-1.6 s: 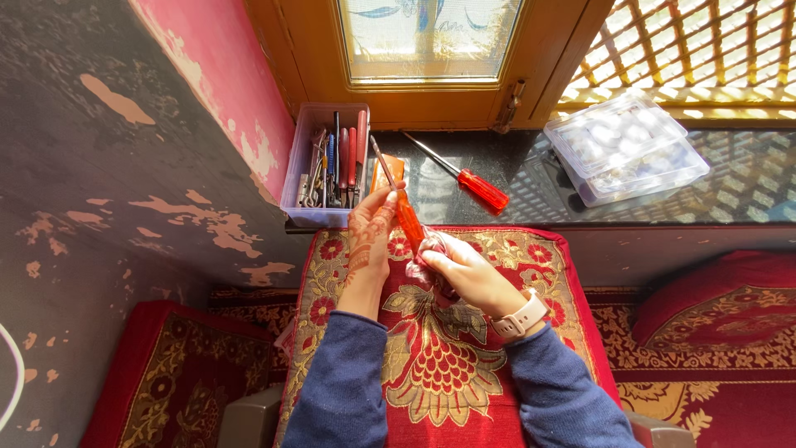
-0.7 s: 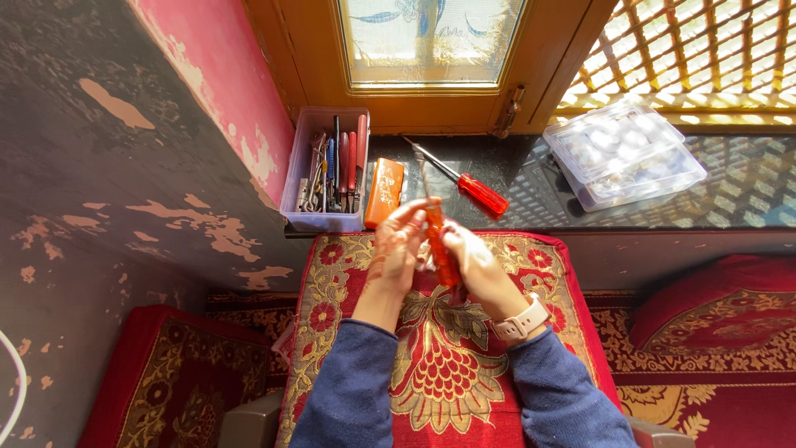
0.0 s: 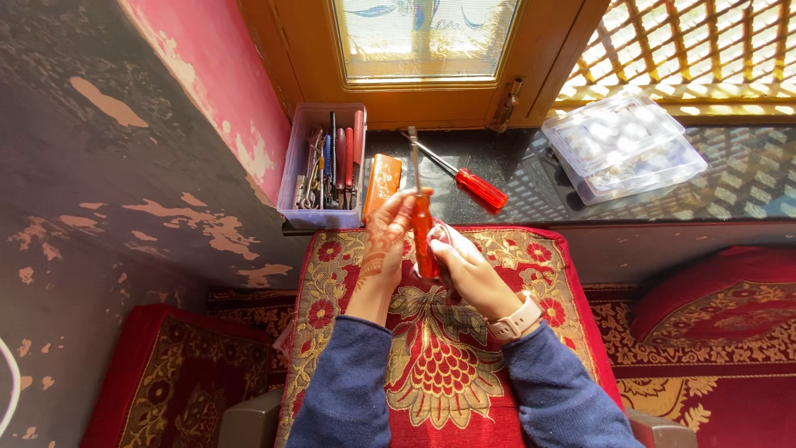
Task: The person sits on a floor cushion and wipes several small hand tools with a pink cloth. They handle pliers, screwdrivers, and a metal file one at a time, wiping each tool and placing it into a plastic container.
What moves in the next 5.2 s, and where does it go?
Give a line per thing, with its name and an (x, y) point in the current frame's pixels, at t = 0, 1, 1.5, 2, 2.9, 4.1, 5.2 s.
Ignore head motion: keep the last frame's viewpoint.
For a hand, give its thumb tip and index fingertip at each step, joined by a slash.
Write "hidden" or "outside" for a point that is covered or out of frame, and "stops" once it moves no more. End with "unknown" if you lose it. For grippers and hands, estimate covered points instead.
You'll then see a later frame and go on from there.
orange-handled screwdriver: (422, 209) (400, 210) (451, 234) (418, 238) (421, 239) (432, 237) (435, 235)
pink cloth: (442, 249) (423, 253) (465, 233) (458, 251) (432, 238) (430, 254) (450, 236)
left hand: (412, 197)/(429, 194) (386, 193)/(409, 199) (453, 216)/(476, 209) (410, 206)/(418, 217) (416, 205)/(415, 220) (421, 200)/(432, 210) (425, 209)/(432, 220)
right hand: (435, 241)/(423, 231) (421, 254)/(419, 241) (461, 217)/(444, 216) (458, 228)/(453, 221) (434, 236)/(423, 247) (447, 234)/(431, 244) (446, 235)/(434, 236)

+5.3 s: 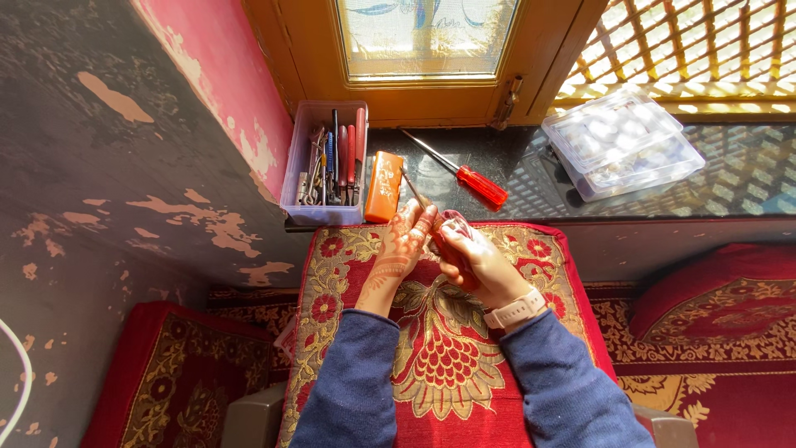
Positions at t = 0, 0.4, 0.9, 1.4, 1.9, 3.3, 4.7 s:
orange-handled screwdriver: (437, 231) (435, 233) (444, 230) (434, 226) (415, 207) (311, 164) (303, 168)
long red-handled screwdriver: (458, 171) (458, 171) (458, 171) (458, 171) (458, 171) (458, 171) (424, 173)
pink cloth: (453, 233) (450, 252) (459, 236) (438, 261) (445, 229) (518, 232) (470, 227)
left hand: (430, 209)/(432, 218) (424, 207)/(434, 218) (441, 209)/(444, 214) (424, 203)/(434, 216) (436, 198)/(411, 203) (315, 191)/(287, 161) (429, 206)/(435, 196)
right hand: (446, 230)/(440, 234) (452, 228)/(434, 234) (456, 223)/(439, 235) (449, 220)/(424, 247) (450, 225)/(436, 233) (528, 212)/(520, 219) (460, 221)/(459, 228)

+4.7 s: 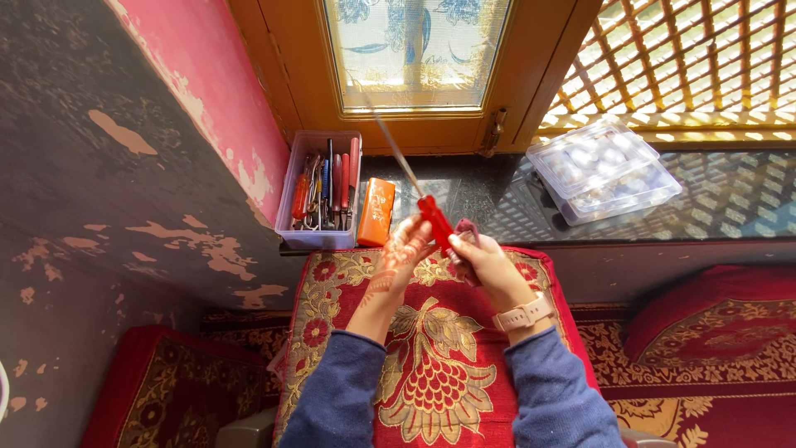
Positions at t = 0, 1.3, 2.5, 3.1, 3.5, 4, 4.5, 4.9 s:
long red-handled screwdriver: (419, 195) (452, 221) (458, 231) (430, 215) (396, 204) (458, 210) (410, 200) (475, 207)
pink cloth: (465, 246) (462, 235) (484, 234) (466, 243) (423, 261) (472, 225) (435, 247) (491, 227)
left hand: (425, 226)/(431, 216) (454, 258)/(451, 242) (465, 266)/(455, 254) (437, 248)/(440, 224) (399, 227)/(414, 210) (441, 245)/(460, 227) (410, 233)/(427, 209) (452, 253)/(473, 235)
right hand: (455, 241)/(455, 247) (457, 238)/(464, 236) (488, 221)/(470, 229) (469, 229)/(451, 240) (419, 261)/(419, 256) (468, 231)/(464, 223) (429, 249)/(426, 245) (488, 219)/(476, 233)

